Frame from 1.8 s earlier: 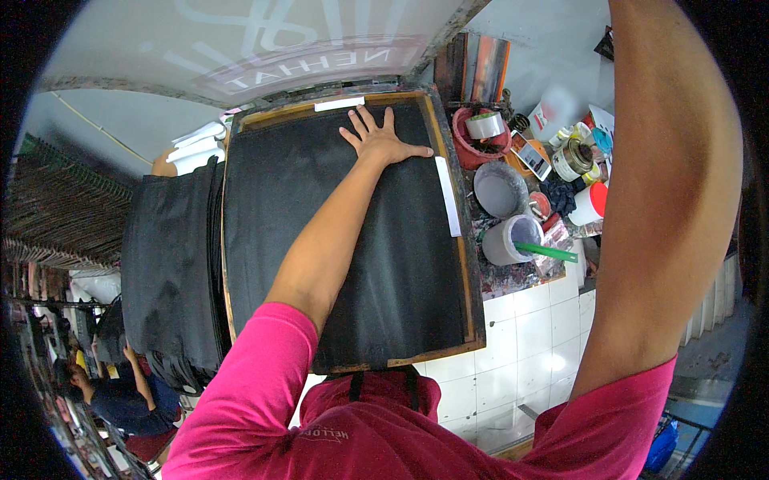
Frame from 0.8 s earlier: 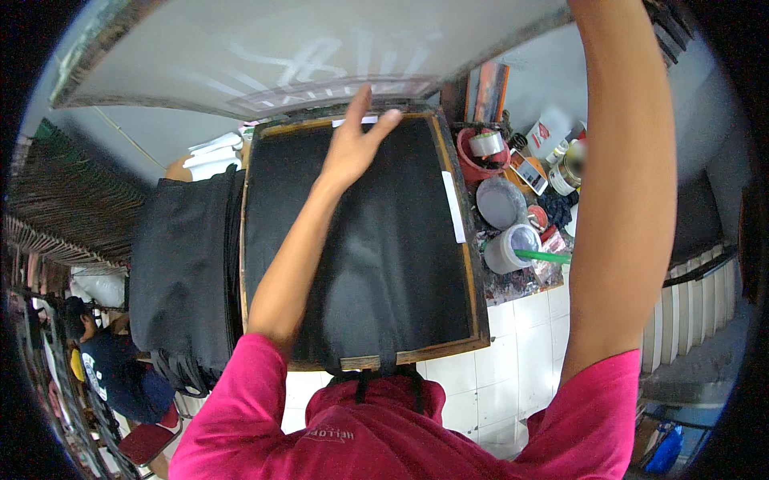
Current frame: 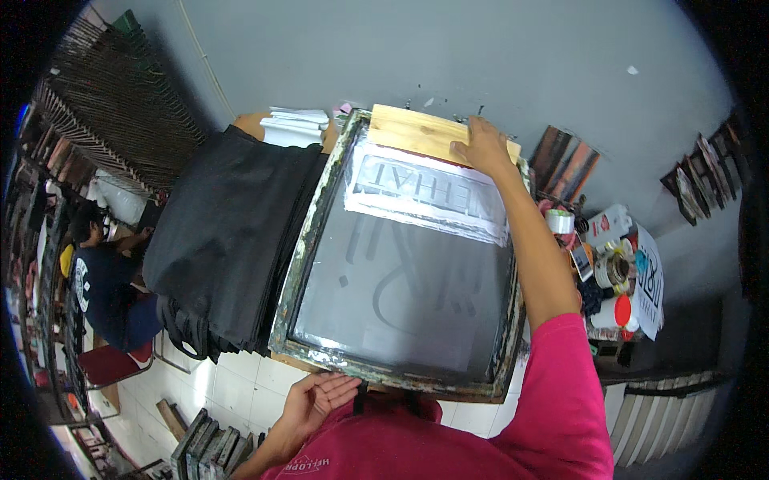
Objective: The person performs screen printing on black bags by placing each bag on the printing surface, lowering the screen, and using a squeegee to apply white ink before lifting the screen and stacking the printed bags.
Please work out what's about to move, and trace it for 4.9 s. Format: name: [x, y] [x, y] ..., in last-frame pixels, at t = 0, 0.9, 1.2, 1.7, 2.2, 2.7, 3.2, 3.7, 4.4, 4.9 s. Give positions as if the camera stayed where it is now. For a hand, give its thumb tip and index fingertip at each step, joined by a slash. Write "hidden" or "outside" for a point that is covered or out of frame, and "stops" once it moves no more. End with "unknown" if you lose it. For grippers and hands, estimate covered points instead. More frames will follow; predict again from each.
wooden squeegee: [442, 136] [442, 159] [440, 140] [431, 144] [430, 165] [443, 164] [441, 155] [447, 169] [438, 188] [432, 216]
left hand: [326, 375]/[342, 378] [284, 304]/[271, 292] [285, 305]/[273, 292] [292, 305]/[277, 294] [284, 306]/[272, 295] [279, 305]/[270, 292] [274, 302]/[266, 291] [298, 301]/[277, 276] stops
right hand: [455, 145]/[473, 117] [448, 170]/[455, 158] [441, 148]/[452, 136] [421, 153]/[441, 139] [432, 176]/[442, 160] [448, 170]/[450, 160] [436, 157]/[447, 145] [439, 169]/[452, 160] [436, 200]/[449, 191] [443, 224]/[448, 214]

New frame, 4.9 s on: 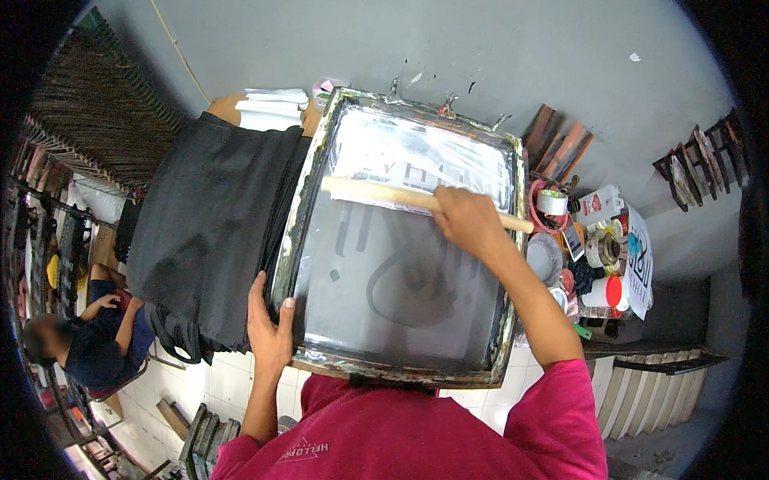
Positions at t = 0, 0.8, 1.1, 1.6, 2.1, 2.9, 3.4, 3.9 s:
screen printing frame: [406, 240] [409, 235] [409, 235] [409, 235] [409, 235] [407, 245] [427, 276] [475, 80]
wooden squeegee: [428, 203] [443, 122] [433, 125] [425, 161] [429, 199] [430, 117] [457, 138] [457, 138]
left hand: [288, 299]/[262, 275] [333, 157]/[318, 124] [376, 117]/[373, 102] [369, 155]/[361, 144] [352, 193]/[349, 151] [306, 367]/[264, 306] [280, 391]/[138, 314] [301, 248]/[268, 213]
right hand: [439, 211]/[444, 201] [449, 131]/[455, 115] [459, 148]/[484, 139] [454, 181]/[484, 174] [461, 213]/[477, 204] [454, 133]/[472, 110] [612, 320]/[644, 271] unknown

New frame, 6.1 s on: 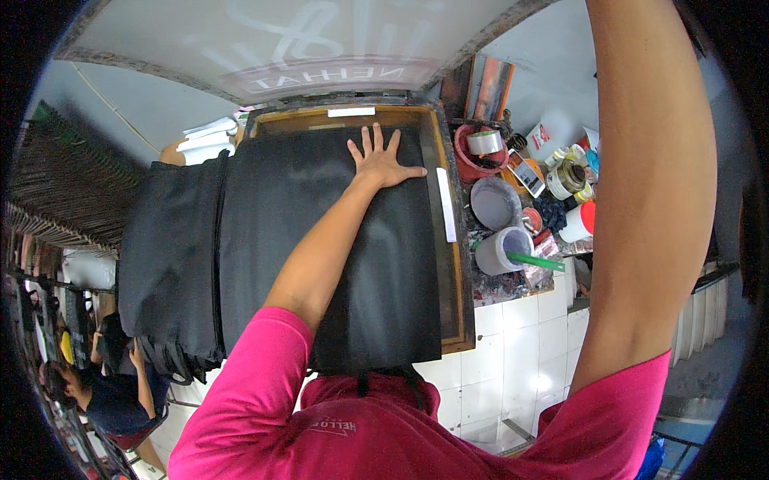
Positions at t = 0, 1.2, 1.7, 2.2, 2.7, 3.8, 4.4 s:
wooden squeegee: [283, 102] [283, 102] [283, 102] [333, 103] [335, 181] [336, 126] [336, 170]
black tote bag: [334, 250] [342, 233] hidden hidden hidden hidden hidden
left hand: [426, 176]/[391, 131] [420, 133]/[373, 95] [277, 362]/[292, 361] [293, 350]/[309, 359] [294, 351]/[310, 369] [280, 141]/[274, 130] [254, 223]/[219, 176]

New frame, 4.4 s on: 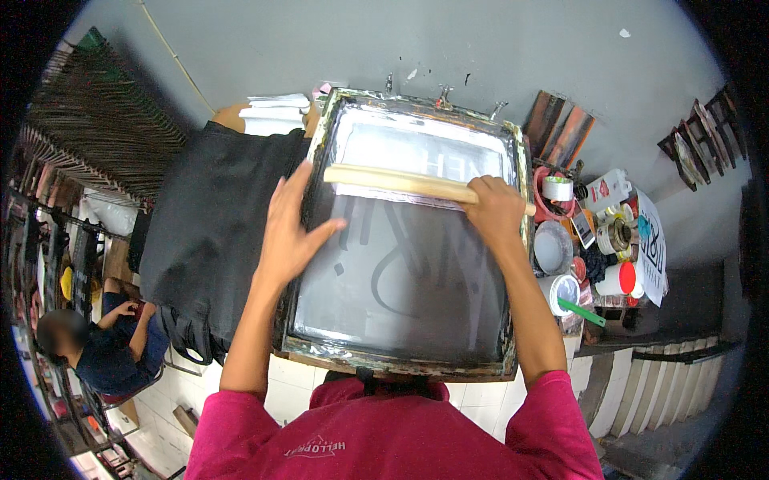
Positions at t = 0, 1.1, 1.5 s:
screen printing frame: [406, 234] [421, 216] [430, 57]
wooden squeegee: [429, 187] [452, 108] hidden
left hand: [340, 224]/[311, 164] [225, 352]/[95, 237] [306, 211]/[263, 170]
right hand: [460, 197]/[475, 186] [624, 209]/[633, 130] [667, 24]/[667, 83]

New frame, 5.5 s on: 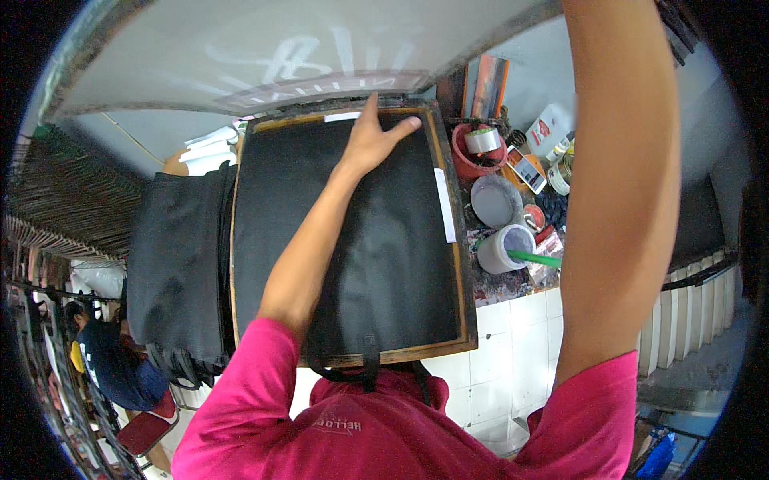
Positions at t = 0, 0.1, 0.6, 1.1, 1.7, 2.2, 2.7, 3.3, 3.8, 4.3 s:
screen printing frame: hidden [275, 57] [345, 228] [339, 231] [334, 226] [329, 226] [329, 226] [329, 226] [338, 233] [308, 222]
wooden squeegee: hidden hidden [328, 104] [338, 146] [332, 128] [326, 118] [334, 155] [335, 171] [326, 105] [245, 111]
left hand: [407, 128]/[364, 95] [352, 120]/[350, 101] [299, 364]/[308, 364] [299, 354]/[316, 363] [263, 333]/[280, 354] [264, 130]/[260, 112] [272, 170]/[265, 162] [234, 284]/[200, 250] [278, 366]/[218, 322] [211, 367]/[127, 321]

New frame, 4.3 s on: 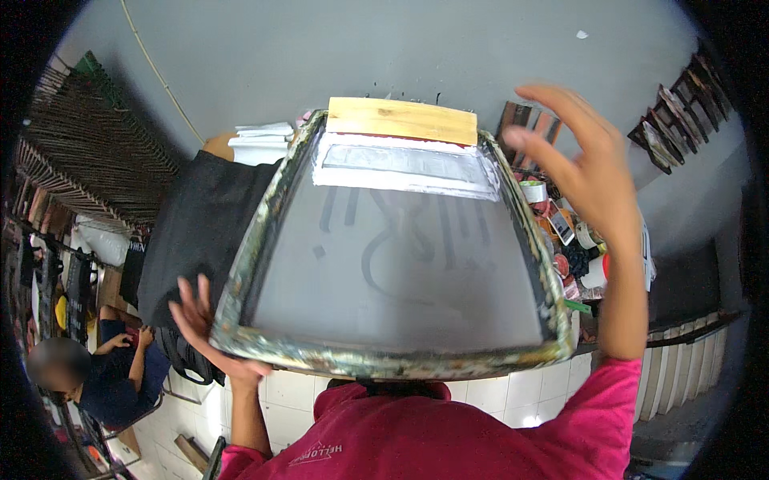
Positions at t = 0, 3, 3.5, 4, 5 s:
screen printing frame: [396, 240] hidden hidden [432, 64] [390, 251]
wooden squeegee: [402, 121] hidden hidden hidden [409, 152]
black tote bag: [198, 234] [395, 265] [396, 258] [426, 258] hidden
left hand: [278, 372]/[167, 302] [487, 208]/[452, 159] [487, 204]/[452, 154] [497, 156]/[467, 130] [341, 366]/[350, 374]

